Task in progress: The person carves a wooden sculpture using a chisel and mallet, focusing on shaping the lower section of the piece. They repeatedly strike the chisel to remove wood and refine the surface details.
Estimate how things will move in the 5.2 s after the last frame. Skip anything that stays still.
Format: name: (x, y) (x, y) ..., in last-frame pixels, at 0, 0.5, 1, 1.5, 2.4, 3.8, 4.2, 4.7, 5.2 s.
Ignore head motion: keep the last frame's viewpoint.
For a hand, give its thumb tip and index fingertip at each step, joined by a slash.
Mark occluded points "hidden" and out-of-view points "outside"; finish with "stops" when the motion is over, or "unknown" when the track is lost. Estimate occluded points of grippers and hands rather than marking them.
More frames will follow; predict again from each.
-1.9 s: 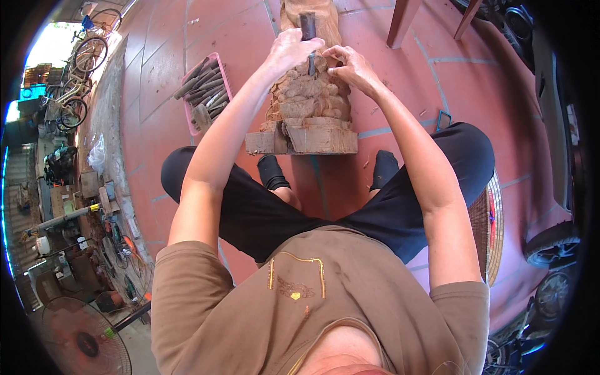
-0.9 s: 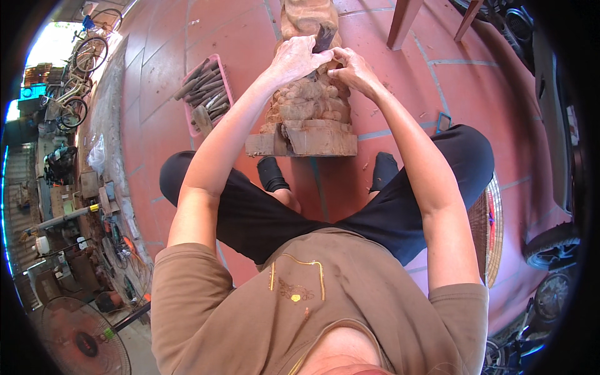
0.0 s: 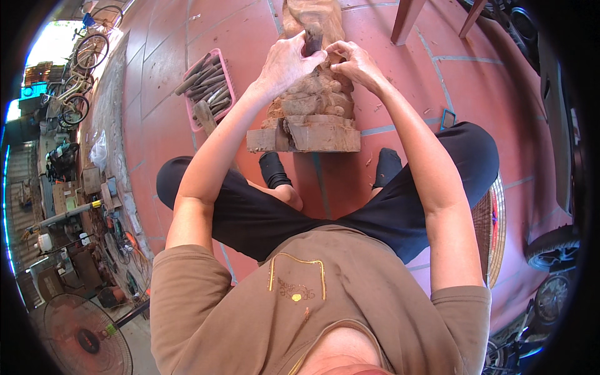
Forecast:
dark-handled carving chisel: (311, 48) (310, 40) (320, 49) (318, 46) (296, 26) (300, 43) (307, 40) (307, 45) (306, 47)
left hand: (323, 54)/(311, 48) (321, 47)/(308, 43) (328, 57)/(316, 49) (330, 53)/(315, 47) (310, 29)/(298, 28) (319, 43)/(303, 47) (323, 41)/(312, 46) (320, 47)/(311, 49) (319, 48)/(311, 52)
right hand: (332, 67)/(328, 52) (333, 68)/(328, 53) (335, 68)/(329, 52) (338, 64)/(335, 52) (331, 71)/(332, 68) (339, 64)/(347, 55) stops

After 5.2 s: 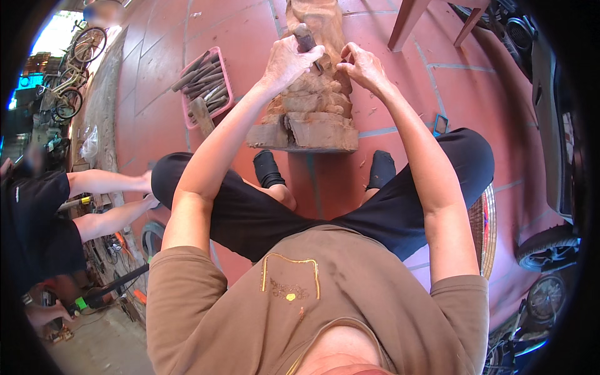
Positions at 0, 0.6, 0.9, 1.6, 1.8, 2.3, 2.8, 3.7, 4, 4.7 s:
dark-handled carving chisel: (309, 48) (318, 43) (312, 47) (315, 45) (306, 37) (313, 47) (311, 45) (311, 45) (305, 43) (285, 44)
left hand: (323, 49)/(314, 53) (331, 42)/(315, 47) (324, 49)/(312, 56) (326, 50)/(309, 57) (318, 42)/(302, 47) (322, 57)/(307, 52) (325, 51)/(317, 46) (324, 51)/(313, 43) (314, 47)/(304, 40) (297, 42)/(293, 40)

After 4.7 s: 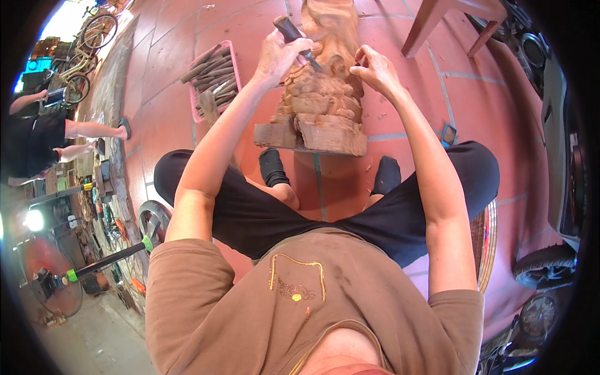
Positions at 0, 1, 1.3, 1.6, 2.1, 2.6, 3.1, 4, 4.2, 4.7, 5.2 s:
dark-handled carving chisel: (297, 43) (302, 40) (317, 40) (308, 40) (309, 46) (301, 44) (297, 48) (300, 43) (298, 44) (293, 40) (285, 35)
left hand: (310, 42)/(306, 40) (314, 45)/(308, 42) (325, 46)/(314, 38) (316, 41)/(314, 42) (322, 47)/(312, 46) (314, 44)/(309, 44) (309, 45)/(305, 46) (314, 40)/(306, 41) (312, 44)/(302, 44) (306, 35)/(298, 37) (297, 27)/(292, 31)

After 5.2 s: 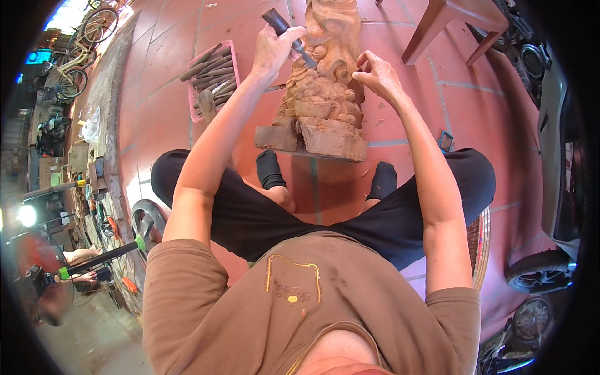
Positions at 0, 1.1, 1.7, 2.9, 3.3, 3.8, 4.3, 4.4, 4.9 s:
dark-handled carving chisel: (290, 37) (295, 35) (280, 41) (284, 42) (276, 45) (270, 50) (274, 48) (275, 49) (277, 43)
left hand: (302, 30)/(297, 34) (308, 29)/(301, 34) (293, 36)/(285, 39) (295, 38)/(288, 41) (286, 38)/(284, 43) (283, 42)/(278, 44) (284, 42)/(280, 44) (286, 42)/(281, 45) (288, 37)/(283, 39)

